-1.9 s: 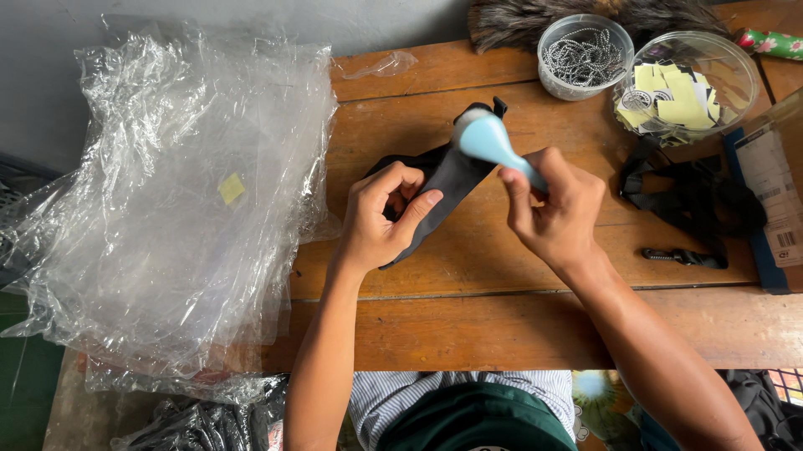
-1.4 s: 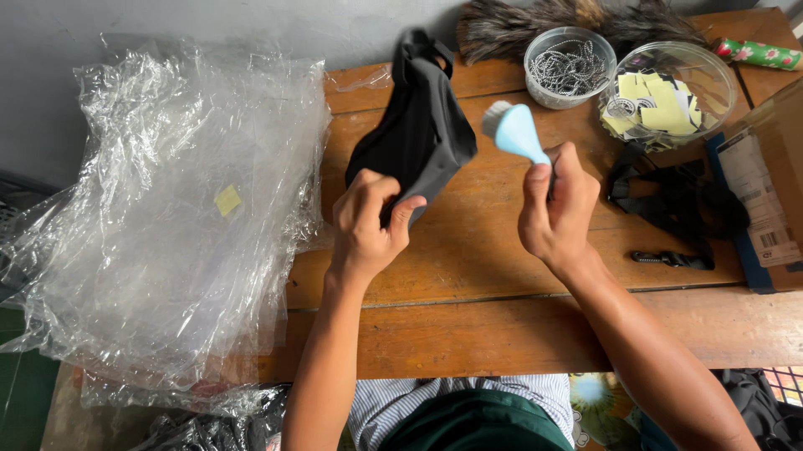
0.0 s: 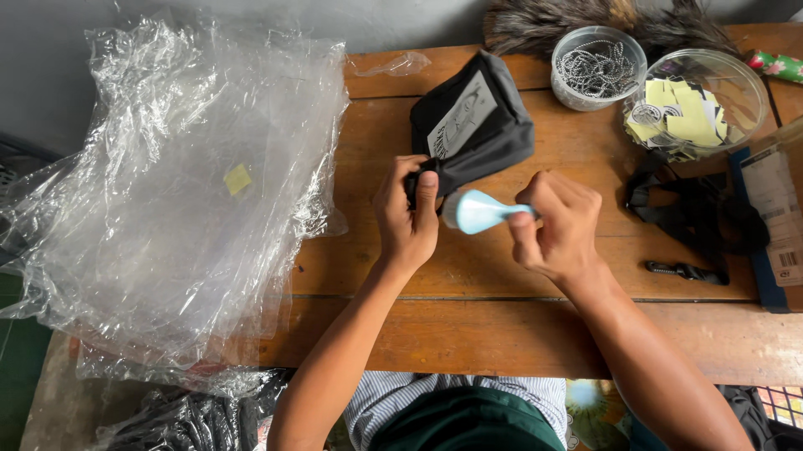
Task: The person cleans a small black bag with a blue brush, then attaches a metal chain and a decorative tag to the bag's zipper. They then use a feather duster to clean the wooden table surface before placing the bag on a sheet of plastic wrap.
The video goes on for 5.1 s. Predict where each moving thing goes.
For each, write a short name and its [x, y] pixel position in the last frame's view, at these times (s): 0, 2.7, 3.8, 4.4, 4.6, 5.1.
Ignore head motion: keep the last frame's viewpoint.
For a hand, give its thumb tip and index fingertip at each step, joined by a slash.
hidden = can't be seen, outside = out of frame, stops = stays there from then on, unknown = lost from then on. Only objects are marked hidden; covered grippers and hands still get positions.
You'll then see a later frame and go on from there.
small black bag with white print: [472, 123] [470, 161] stops
light blue brush: [492, 212] [528, 141] [569, 159] [588, 170] [599, 181] [599, 181]
right hand: [518, 219]/[522, 214] [521, 159]/[562, 156] [585, 172]/[595, 165] [608, 186]/[623, 179] [677, 217]/[689, 214] outside

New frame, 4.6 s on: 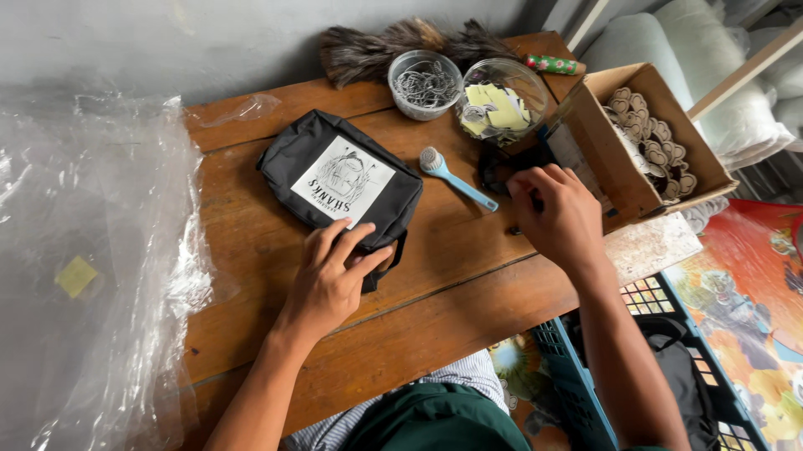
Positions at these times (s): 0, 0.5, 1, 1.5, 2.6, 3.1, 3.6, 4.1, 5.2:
white decorative tag: hidden hidden hidden [667, 119] [376, 142] [379, 144] [383, 143] [351, 163] [325, 170]
metal ball chain: hidden hidden hidden hidden hidden hidden hidden [376, 132] [336, 176]
left hand: [359, 260]/[391, 251] [451, 243]/[452, 233] [637, 144]/[639, 114] [648, 129]/[646, 107] [382, 153]/[371, 144] [382, 156]/[369, 141] [378, 141]/[378, 146] [332, 160]/[340, 171] [322, 186]/[314, 161]
right hand: [512, 191]/[519, 187] [651, 128]/[648, 122] [617, 136]/[628, 106] [681, 101]/[694, 78] [439, 89]/[438, 84] [392, 95]/[391, 89] [399, 55]/[406, 57] [385, 121]/[381, 129] [345, 177]/[341, 160]

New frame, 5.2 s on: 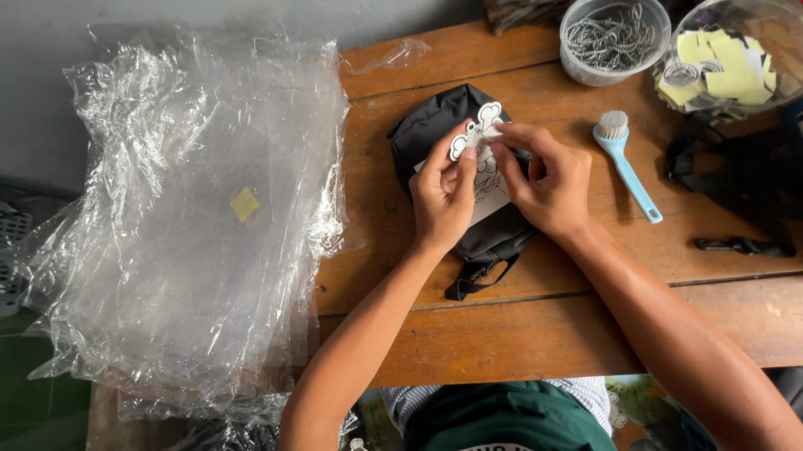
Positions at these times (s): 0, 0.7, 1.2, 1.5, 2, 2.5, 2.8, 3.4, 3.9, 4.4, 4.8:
white decorative tag: [477, 133] [488, 137] [493, 137] [495, 138] [497, 140] [497, 136] [500, 136] [500, 136] [496, 134] stops
metal ball chain: [489, 142] [498, 140] [499, 137] [501, 138] [503, 138] [503, 139] [505, 139] [500, 137] [489, 142] [493, 140] [497, 143]
left hand: [470, 150]/[466, 120] [481, 151]/[484, 135] [485, 153]/[488, 137] [487, 155]/[492, 137] [489, 155]/[495, 138] [488, 155]/[492, 134] [490, 155]/[496, 133] [492, 159]/[498, 137] [479, 156]/[491, 139] [482, 156]/[493, 138] [477, 154]/[489, 132]
right hand: [499, 144]/[501, 124] [508, 140]/[507, 137] [509, 139]/[507, 140] [512, 138]/[510, 140] [514, 139]/[514, 142] [513, 140]/[514, 145] [515, 139]/[514, 145] [512, 140]/[513, 134] [499, 143]/[494, 138] [504, 143]/[498, 135] [510, 141]/[505, 139]

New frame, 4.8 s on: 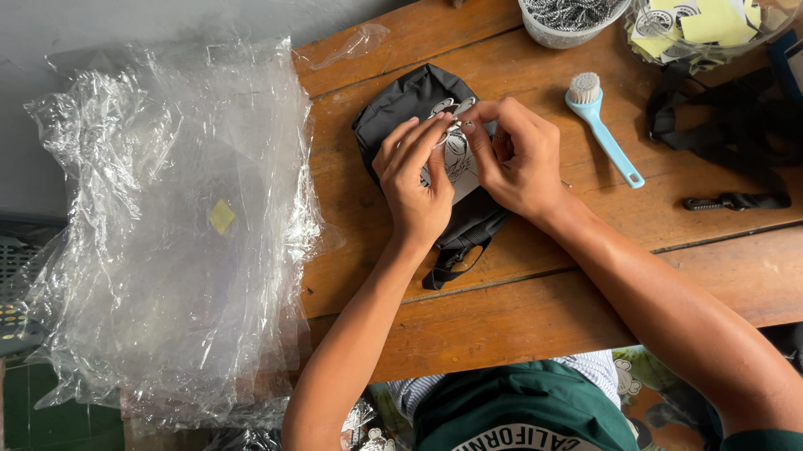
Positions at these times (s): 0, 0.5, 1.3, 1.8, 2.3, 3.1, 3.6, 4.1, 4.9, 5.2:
white decorative tag: [452, 113] [422, 108] [398, 107] [395, 108] [413, 129] [420, 125] [423, 123] [416, 125] hidden hidden
metal ball chain: [457, 123] [440, 118] [435, 113] [437, 110] [450, 130] [444, 125] [443, 131] [440, 137] [467, 122] [461, 124]
left hand: [439, 137]/[447, 113] [411, 130]/[415, 110] [384, 124]/[392, 108] [378, 123]/[389, 103] [428, 149]/[436, 99] [432, 134]/[434, 127] [439, 137]/[441, 131] [440, 139]/[440, 140] [448, 145]/[447, 147] [432, 140]/[438, 136]
right hand: [469, 119]/[463, 118] [475, 119]/[471, 118] [476, 113]/[471, 109] [479, 104]/[473, 102] [456, 127]/[455, 125] [458, 127]/[452, 109] [449, 132]/[444, 122] [446, 135]/[442, 128] [488, 109]/[484, 105] [446, 148]/[461, 81]

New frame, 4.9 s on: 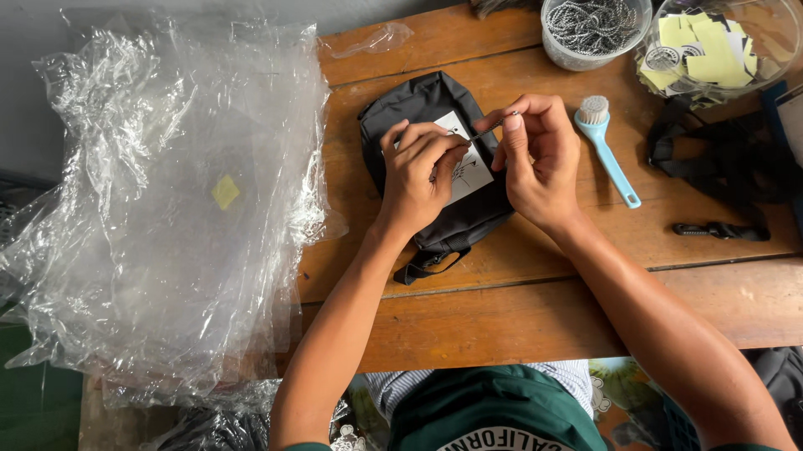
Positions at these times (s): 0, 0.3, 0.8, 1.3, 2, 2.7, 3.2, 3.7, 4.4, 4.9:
small black bag with white print: [440, 162] [440, 162] [440, 162] [440, 162] [436, 160] [432, 125] [468, 104] [479, 95] [472, 99] [466, 95]
white decorative tag: hidden hidden hidden hidden [515, 197] [562, 171] [611, 103] [565, 151] [574, 160] [589, 152]
metal ball chain: [487, 128] [481, 129] [479, 136] [479, 122] [534, 116] hidden hidden [464, 145] [459, 147] [483, 135]
left hand: [464, 148]/[464, 150] [451, 141]/[456, 138] [455, 140]/[458, 138] [460, 142]/[460, 140] [369, 187]/[404, 160] [456, 164]/[425, 162] [413, 171]/[408, 127] [438, 154]/[438, 135] [435, 146]/[443, 147] [463, 176]/[474, 137]
right hand: [510, 117]/[506, 114] [465, 149]/[486, 88] [465, 140]/[472, 137] [485, 120]/[484, 119] [527, 122]/[518, 127] [461, 183]/[462, 193] [498, 127]/[501, 135] [475, 145]/[472, 152] [476, 150]/[475, 151] [495, 135]/[499, 137]

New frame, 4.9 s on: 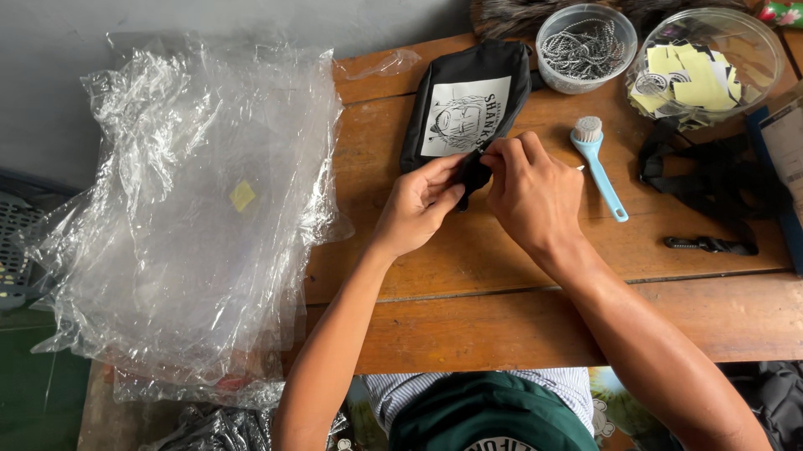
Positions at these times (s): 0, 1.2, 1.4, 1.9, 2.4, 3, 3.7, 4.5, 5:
small black bag with white print: [467, 115] [462, 126] [459, 133] [447, 123] [455, 127] [461, 126] [455, 127] [450, 122] [437, 128]
white decorative tag: [580, 168] [537, 160] [541, 167] [549, 170] [553, 159] [555, 155] [552, 158] [562, 163] [570, 158]
metal ball chain: [482, 152] [460, 163] [451, 180] [459, 175] [463, 176] [466, 173] [466, 175] [462, 169] [480, 175]
left hand: [464, 189]/[475, 153] [458, 162]/[460, 156] [452, 162]/[452, 165] [456, 180]/[448, 158] [472, 195]/[463, 176] [462, 195]/[463, 181] [472, 191]/[468, 185] [446, 170]/[456, 152] [462, 185]/[478, 164]
right hand: [493, 151]/[497, 153] [487, 184]/[476, 184] [479, 185]/[471, 185] [473, 175]/[473, 178] [478, 177]/[482, 177] [481, 164]/[484, 174] [480, 169]/[483, 177] [475, 168]/[480, 170] [495, 184]/[491, 184]

